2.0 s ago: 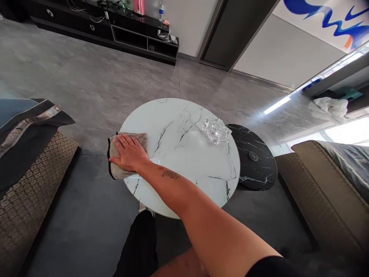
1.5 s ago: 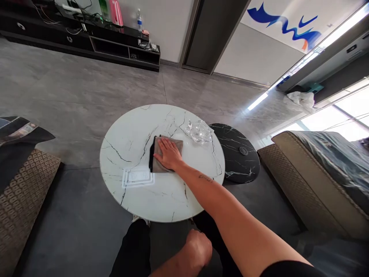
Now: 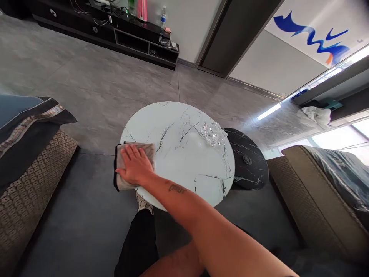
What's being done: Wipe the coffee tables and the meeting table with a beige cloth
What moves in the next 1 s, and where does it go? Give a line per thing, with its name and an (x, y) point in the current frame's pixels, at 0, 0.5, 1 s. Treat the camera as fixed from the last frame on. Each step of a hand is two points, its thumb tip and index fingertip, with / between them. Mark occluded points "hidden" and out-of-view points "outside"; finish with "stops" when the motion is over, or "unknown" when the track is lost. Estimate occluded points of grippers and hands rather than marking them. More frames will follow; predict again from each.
beige cloth with black trim: (134, 165) (154, 177) (218, 179)
right hand: (119, 168)/(124, 150) (142, 183)/(142, 162) (209, 178)/(211, 163)

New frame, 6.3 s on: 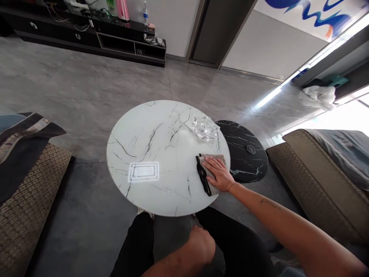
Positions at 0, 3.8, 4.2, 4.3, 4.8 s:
beige cloth with black trim: (210, 173) (120, 147) (165, 146) (183, 147) (224, 164)
right hand: (207, 176)/(202, 162) (109, 150)/(108, 138) (154, 147)/(155, 135) (174, 149)/(175, 137) (217, 159)/(222, 151)

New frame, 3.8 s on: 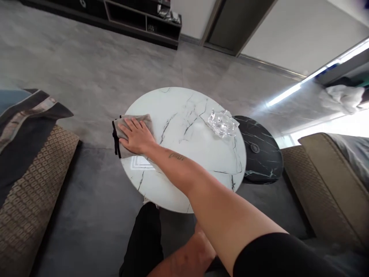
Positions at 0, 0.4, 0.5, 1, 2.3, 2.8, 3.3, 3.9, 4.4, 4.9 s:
beige cloth with black trim: (133, 135) (180, 139) (200, 142) (242, 165) (139, 180) (183, 197) (218, 186) (236, 166) (239, 146) (240, 134)
right hand: (121, 139)/(120, 125) (169, 139)/(171, 126) (191, 143)/(192, 130) (235, 159)/(240, 151) (140, 196)/(123, 186) (191, 218)/(178, 205) (224, 209)/(211, 190) (233, 170)/(231, 155) (237, 146)/(237, 136) (237, 134)/(239, 127)

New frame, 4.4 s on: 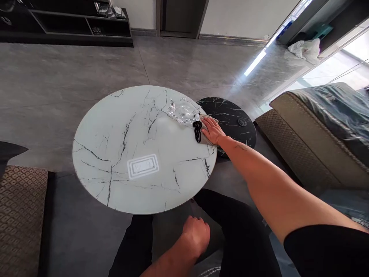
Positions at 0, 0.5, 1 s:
beige cloth with black trim: (205, 129) (204, 117) (207, 140)
right hand: (202, 130)/(202, 120) (201, 118)/(202, 110) (206, 140)/(209, 131)

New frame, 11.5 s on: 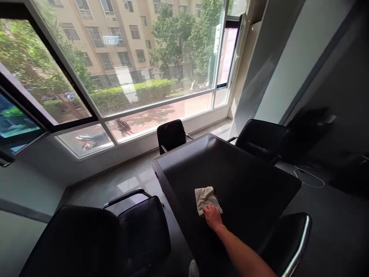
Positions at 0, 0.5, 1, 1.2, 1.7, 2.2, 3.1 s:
beige cloth with black trim: (208, 201) (209, 200) (209, 198) (209, 199) (209, 196) (183, 184) (187, 178)
right hand: (206, 213)/(203, 214) (208, 213)/(205, 211) (209, 209)/(208, 209) (210, 209)/(209, 207) (206, 205)/(208, 201) (190, 178)/(194, 179) (199, 172)/(200, 169)

